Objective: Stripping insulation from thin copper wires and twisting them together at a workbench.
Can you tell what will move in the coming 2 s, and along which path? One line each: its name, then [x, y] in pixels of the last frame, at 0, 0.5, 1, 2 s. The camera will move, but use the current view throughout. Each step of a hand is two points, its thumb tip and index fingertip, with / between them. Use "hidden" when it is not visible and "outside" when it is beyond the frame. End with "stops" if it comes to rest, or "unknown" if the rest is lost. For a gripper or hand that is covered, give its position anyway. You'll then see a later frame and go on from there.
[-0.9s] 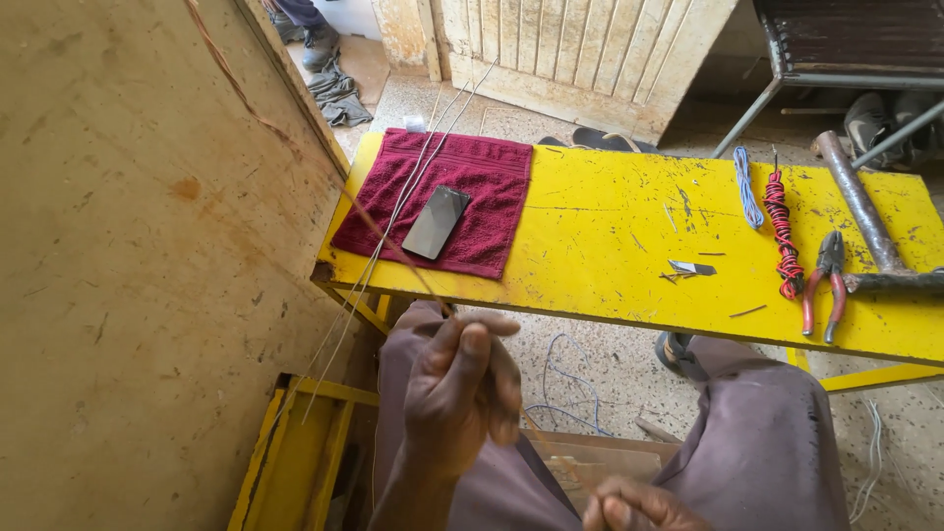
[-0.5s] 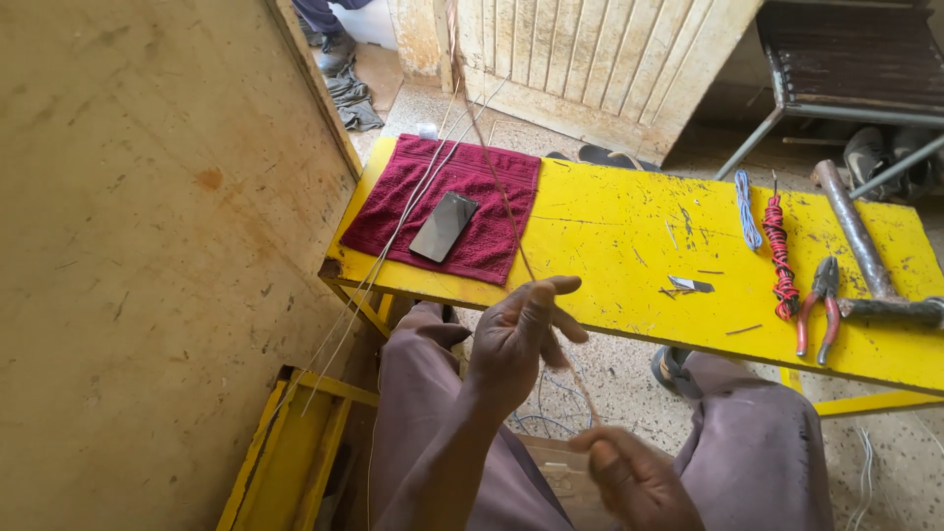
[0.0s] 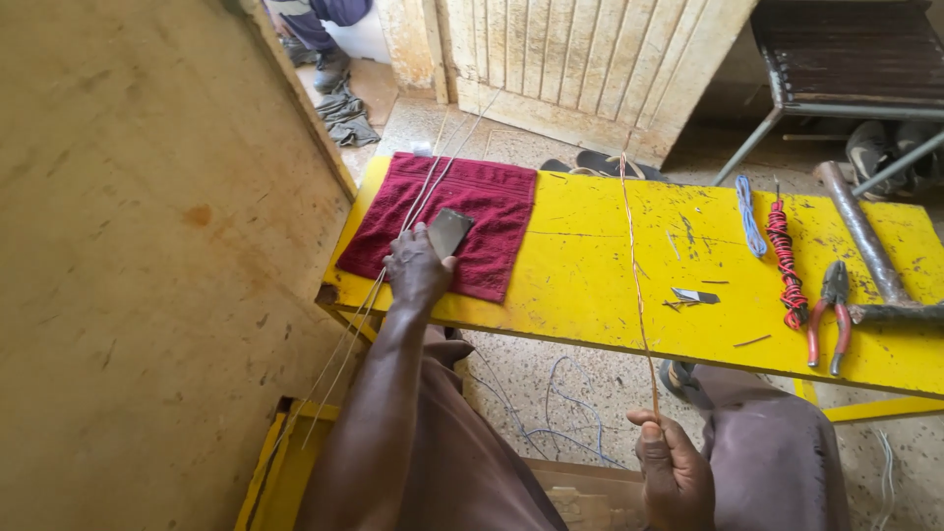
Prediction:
twisted copper wire: [637, 283] [604, 279] [630, 269] [612, 276]
black smartphone: [443, 239] [444, 260] [477, 282] [475, 287]
left hand: [453, 259]/[420, 224] [448, 279]/[420, 237] [485, 318]/[454, 262] [495, 320]/[446, 264]

